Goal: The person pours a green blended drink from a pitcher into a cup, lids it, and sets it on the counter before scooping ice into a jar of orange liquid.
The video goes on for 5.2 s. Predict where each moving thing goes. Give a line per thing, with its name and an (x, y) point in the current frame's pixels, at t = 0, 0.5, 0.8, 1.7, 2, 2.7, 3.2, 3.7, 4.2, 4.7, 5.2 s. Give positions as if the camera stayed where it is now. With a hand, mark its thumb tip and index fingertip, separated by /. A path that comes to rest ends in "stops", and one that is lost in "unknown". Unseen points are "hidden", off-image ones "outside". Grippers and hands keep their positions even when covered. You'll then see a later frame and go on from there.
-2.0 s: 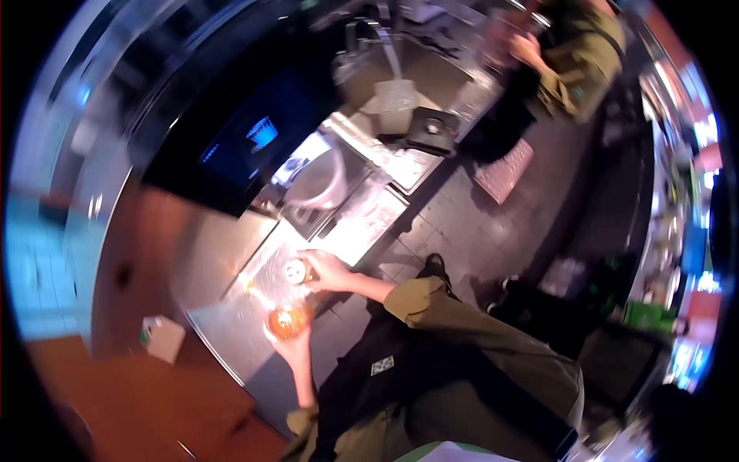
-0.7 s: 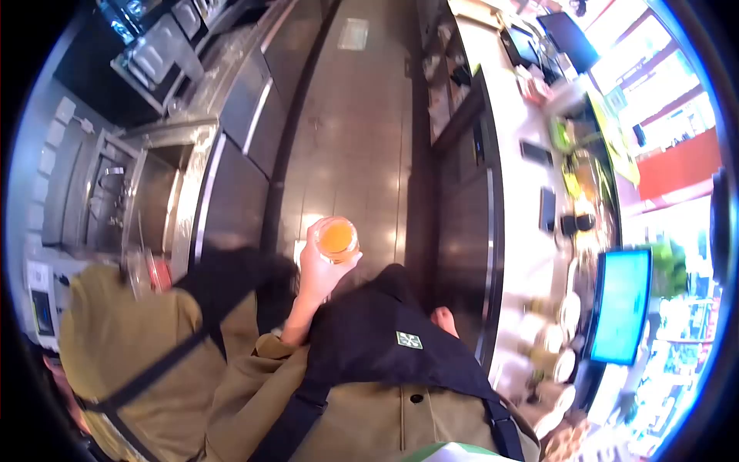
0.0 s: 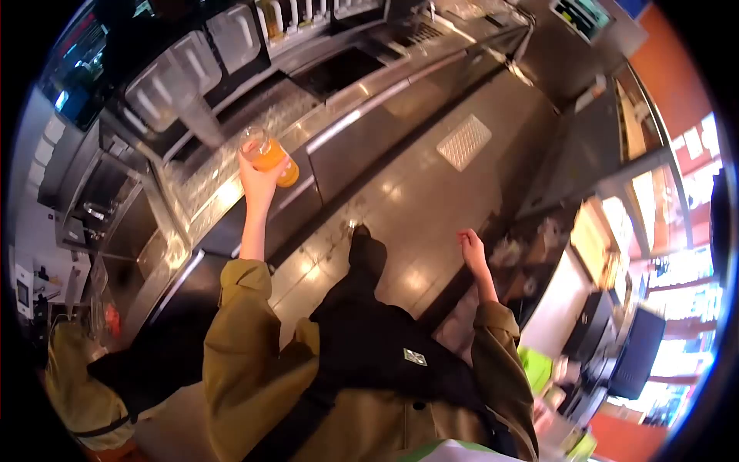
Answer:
clear jar of orange drink: (269, 157) (279, 96) (276, 97) (284, 99) (284, 99) (284, 99) (284, 99) (277, 95) (294, 80) (290, 80) (284, 83)
metal ice scoop: hidden hidden (336, 107) (336, 84) (334, 89) (330, 100) (326, 107) (330, 65) (320, 46) (310, 48) (304, 46)
left hand: (284, 159)/(255, 143) (294, 89)/(271, 92) (291, 88)/(267, 98) (326, 119)/(317, 126) (355, 145)/(348, 152) (360, 121)/(354, 126) (324, 107)/(318, 108) (291, 83)/(270, 90) (306, 78)/(282, 72) (301, 78)/(278, 72) (294, 79)/(271, 76)
right hand: (463, 235)/(459, 232) (356, 71)/(352, 75) (329, 102)/(333, 104) (346, 71)/(348, 72) (330, 78)/(333, 79) (325, 105)/(318, 103) (339, 98)/(341, 101) (347, 57)/(351, 61) (334, 26)/(342, 34) (322, 23)/(332, 30) (315, 22)/(325, 29)

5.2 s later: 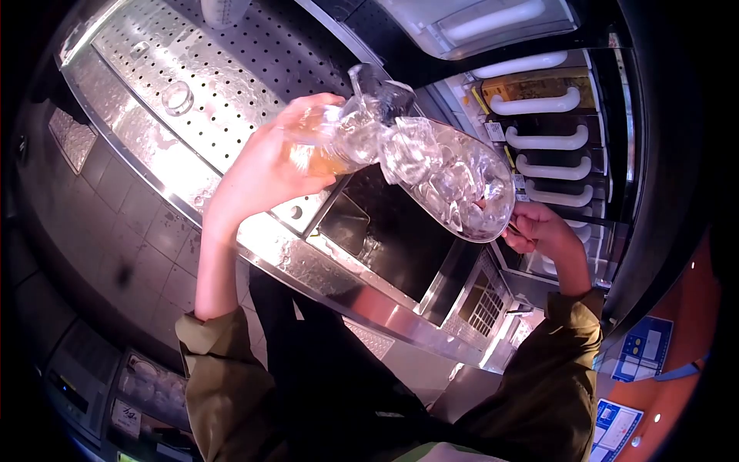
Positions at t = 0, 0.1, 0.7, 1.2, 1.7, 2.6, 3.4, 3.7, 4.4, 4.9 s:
clear jar of orange drink: (329, 141) (329, 137) (323, 123) (324, 121) (323, 121) (331, 113) (314, 126) (314, 126) (252, 416) outside
metal ice scoop: (450, 179) (451, 178) (433, 169) (447, 154) (440, 154) (475, 130) (362, 226) (345, 227) hidden hidden
steel sliding ice bin lid: hidden hidden hidden hidden hidden hidden hidden hidden (441, 218) (420, 250)
left hand: (328, 174)/(334, 100) (326, 172)/(330, 97) (315, 159)/(324, 83) (317, 160)/(325, 77) (316, 160)/(312, 79) (316, 166)/(301, 95) (301, 202)/(263, 128) (335, 164)/(292, 104) (317, 418)/(225, 419) unknown
right hand: (521, 216)/(498, 233) (522, 214)/(499, 231) (509, 207)/(486, 225) (525, 194)/(500, 214) (522, 193)/(498, 213) (522, 201)/(494, 191) (398, 244)/(398, 253) (360, 232)/(364, 231) (411, 238)/(414, 233) (388, 271)/(387, 273)

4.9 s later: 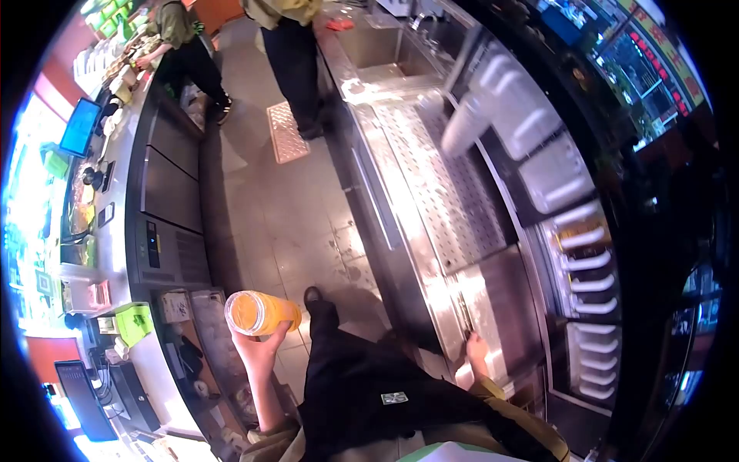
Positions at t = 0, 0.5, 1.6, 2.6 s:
clear jar of orange drink: (261, 313) (150, 159) outside outside
steel sliding ice bin lid: (499, 312) (450, 280) hidden hidden
left hand: (284, 323)/(247, 300) (155, 157)/(144, 148) outside outside
right hand: (474, 330)/(471, 338) (391, 248)/(400, 242) (251, 37)/(251, 39) outside

